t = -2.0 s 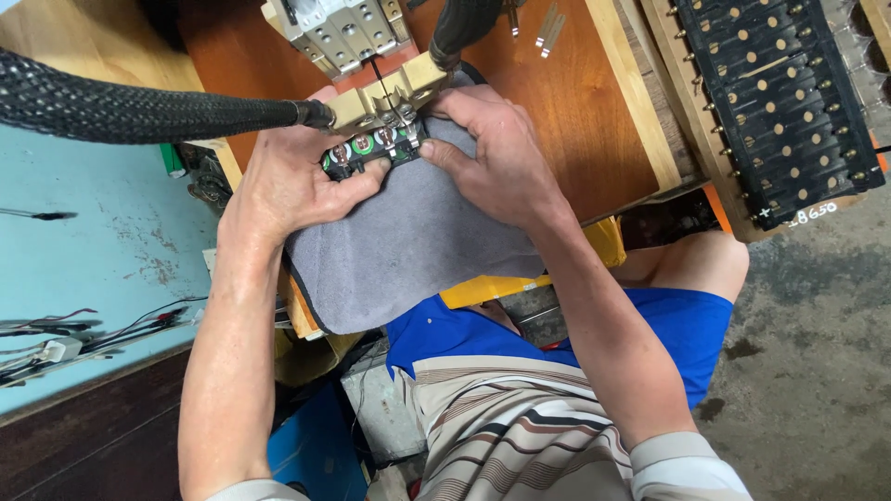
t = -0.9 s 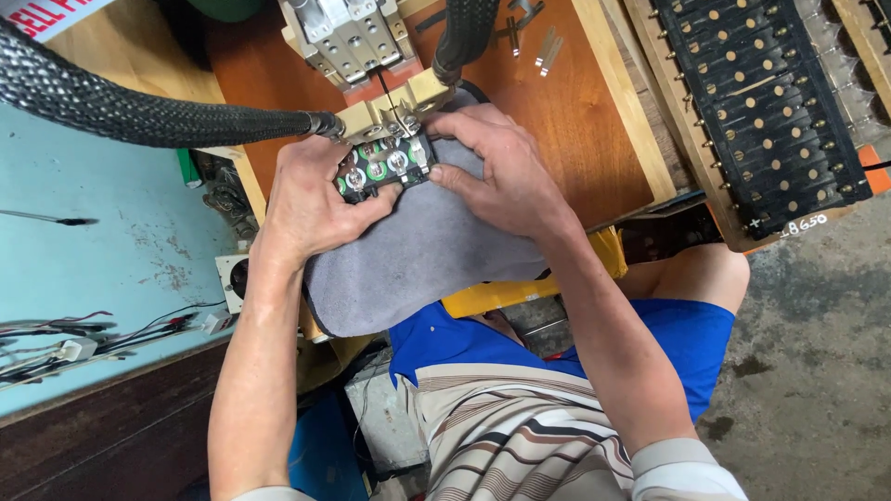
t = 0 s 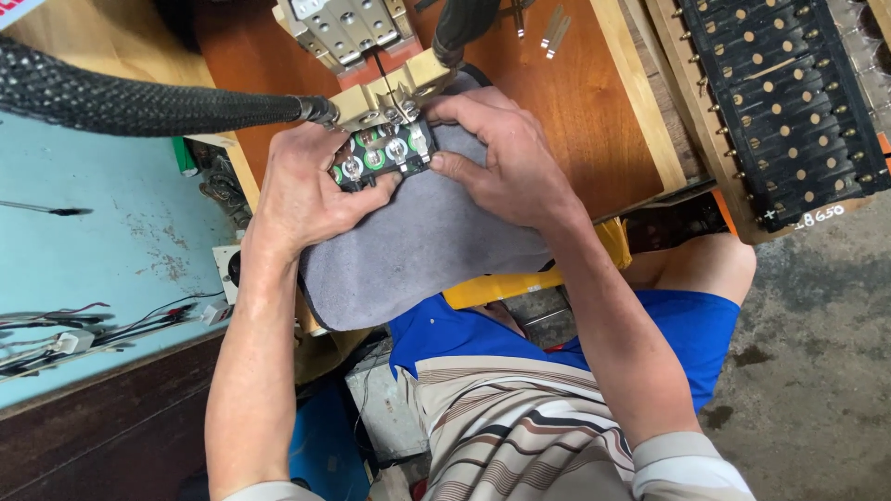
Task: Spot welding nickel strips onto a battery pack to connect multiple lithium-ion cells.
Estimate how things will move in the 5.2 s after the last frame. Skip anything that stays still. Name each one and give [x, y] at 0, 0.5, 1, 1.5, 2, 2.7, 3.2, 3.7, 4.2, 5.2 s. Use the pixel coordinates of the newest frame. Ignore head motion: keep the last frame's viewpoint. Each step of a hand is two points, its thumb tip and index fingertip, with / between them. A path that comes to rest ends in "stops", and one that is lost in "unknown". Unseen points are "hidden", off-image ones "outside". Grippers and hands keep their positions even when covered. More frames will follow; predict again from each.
left hand: [389, 174]/[353, 168] [389, 173]/[352, 173] [389, 175]/[345, 177] [389, 173]/[348, 175] [388, 175]/[349, 175] [385, 154]/[380, 114] [384, 150]/[347, 147] [384, 147]/[348, 147] [382, 147]/[363, 139] [388, 165]/[377, 137]
right hand: [431, 162]/[426, 119] [429, 160]/[425, 122] [431, 161]/[427, 119] [431, 161]/[428, 118] [432, 161]/[428, 117] [430, 143]/[422, 108] [427, 141]/[425, 113] [428, 142]/[423, 110] [427, 141]/[423, 109] [430, 149]/[423, 119]

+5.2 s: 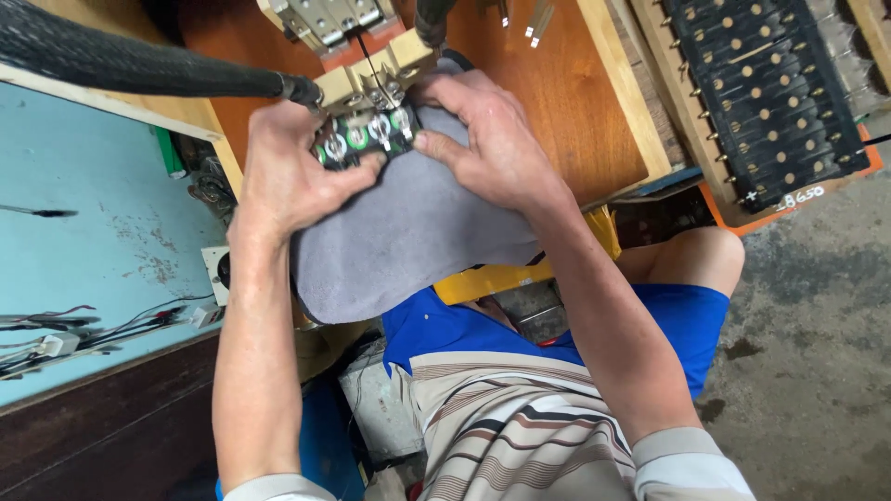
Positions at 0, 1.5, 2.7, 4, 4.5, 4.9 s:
battery pack with green cells: [366, 135] [374, 193] [370, 211] [418, 194] [417, 196] [405, 197]
grey cloth with black trim: [404, 213] [391, 236] [406, 206] stops
left hand: [376, 153]/[365, 126] [383, 216]/[365, 163] [365, 258]/[354, 200] [417, 225]/[405, 171] [420, 222]/[395, 174] [409, 226]/[381, 176]
right hand: [417, 136]/[409, 106] [427, 209]/[414, 147] [478, 145]/[444, 93] [464, 176]/[448, 151] [591, 32]/[587, 7] [534, 40]/outside

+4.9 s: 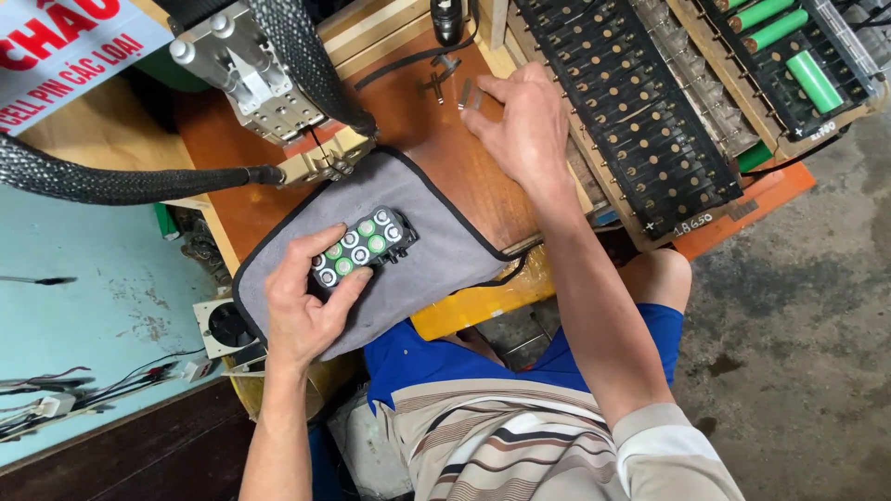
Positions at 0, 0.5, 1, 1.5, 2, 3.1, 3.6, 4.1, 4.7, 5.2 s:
battery pack with green cells: [361, 248] [357, 250] [362, 248] [361, 240] [365, 242] [368, 244] [338, 222] [330, 215] stops
grey cloth with black trim: [368, 256] [368, 256] [368, 256] [368, 256] [368, 256] [368, 256] [354, 267] [346, 264] stops
nickel strip: [473, 100] [463, 144] [391, 231] [388, 228] [391, 227] [394, 227] [364, 203] [358, 195] stops
left hand: [366, 272]/[340, 232] [379, 263]/[348, 221] [380, 254]/[371, 224] [376, 254]/[385, 232] [381, 255]/[385, 230] [377, 258]/[387, 232] [355, 232]/[361, 206] [342, 222]/[349, 197] [346, 221]/[350, 192] [347, 219]/[352, 190]
right hand: [465, 113]/[486, 75] [469, 147]/[453, 129] [402, 241]/[395, 225] [395, 233]/[403, 231] [411, 238]/[404, 226] [404, 221]/[395, 210] [379, 224]/[372, 190] [362, 218]/[366, 208] stops

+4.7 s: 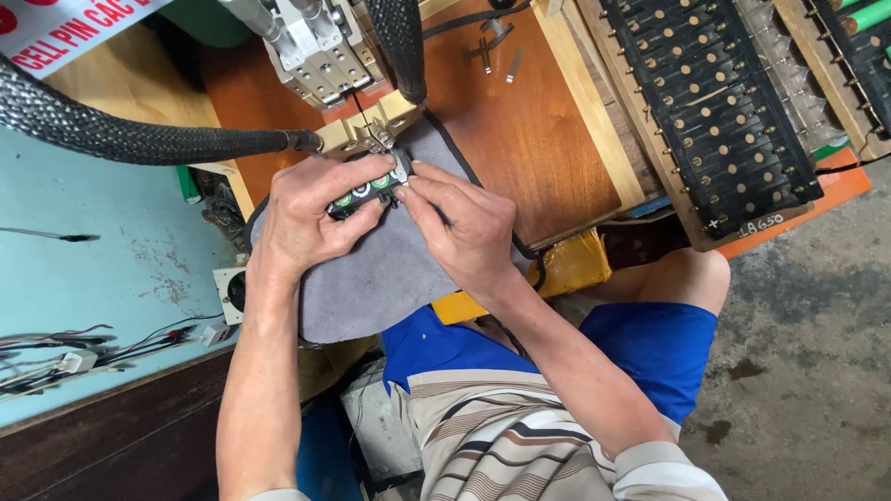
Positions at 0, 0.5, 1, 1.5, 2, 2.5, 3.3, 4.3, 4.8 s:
battery pack with green cells: [369, 185] [368, 185] [368, 186] [367, 186] [367, 185] [368, 184] [359, 172] stops
left hand: [382, 196]/[389, 164] [384, 194]/[391, 163] [383, 194]/[391, 165] [383, 194]/[391, 164] [384, 194]/[391, 164] [383, 196]/[381, 159] [379, 185]/[335, 165] [368, 170]/[352, 143] [367, 172]/[346, 139]
right hand: [401, 189]/[405, 180] [401, 188]/[404, 180] [399, 189]/[404, 180] [400, 188]/[402, 180] [400, 188]/[404, 181] [401, 189]/[403, 181] [413, 177]/[411, 156] [409, 166]/[408, 146] [408, 169]/[409, 148]

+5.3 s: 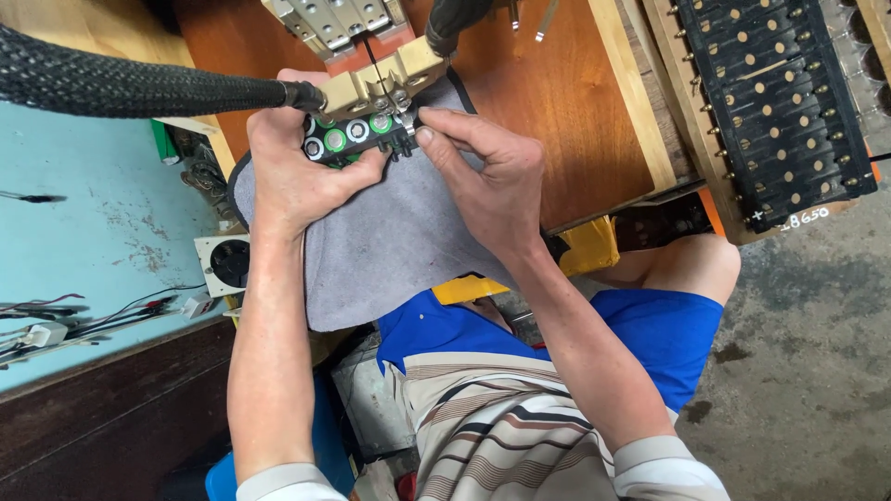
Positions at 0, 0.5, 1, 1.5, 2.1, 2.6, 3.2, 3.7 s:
left hand: [373, 138]/[343, 98] [371, 138]/[350, 97] [373, 136]/[336, 96] [372, 138]/[331, 101] [375, 139]/[348, 94] [388, 153]/[345, 116] [386, 150]/[342, 114] [382, 163]/[339, 112]
right hand: [423, 137]/[424, 111] [422, 135]/[423, 109] [422, 134]/[421, 111] [421, 135]/[422, 111] [426, 135]/[424, 112] [429, 140]/[419, 129] [431, 140]/[421, 129] [430, 143]/[429, 131]

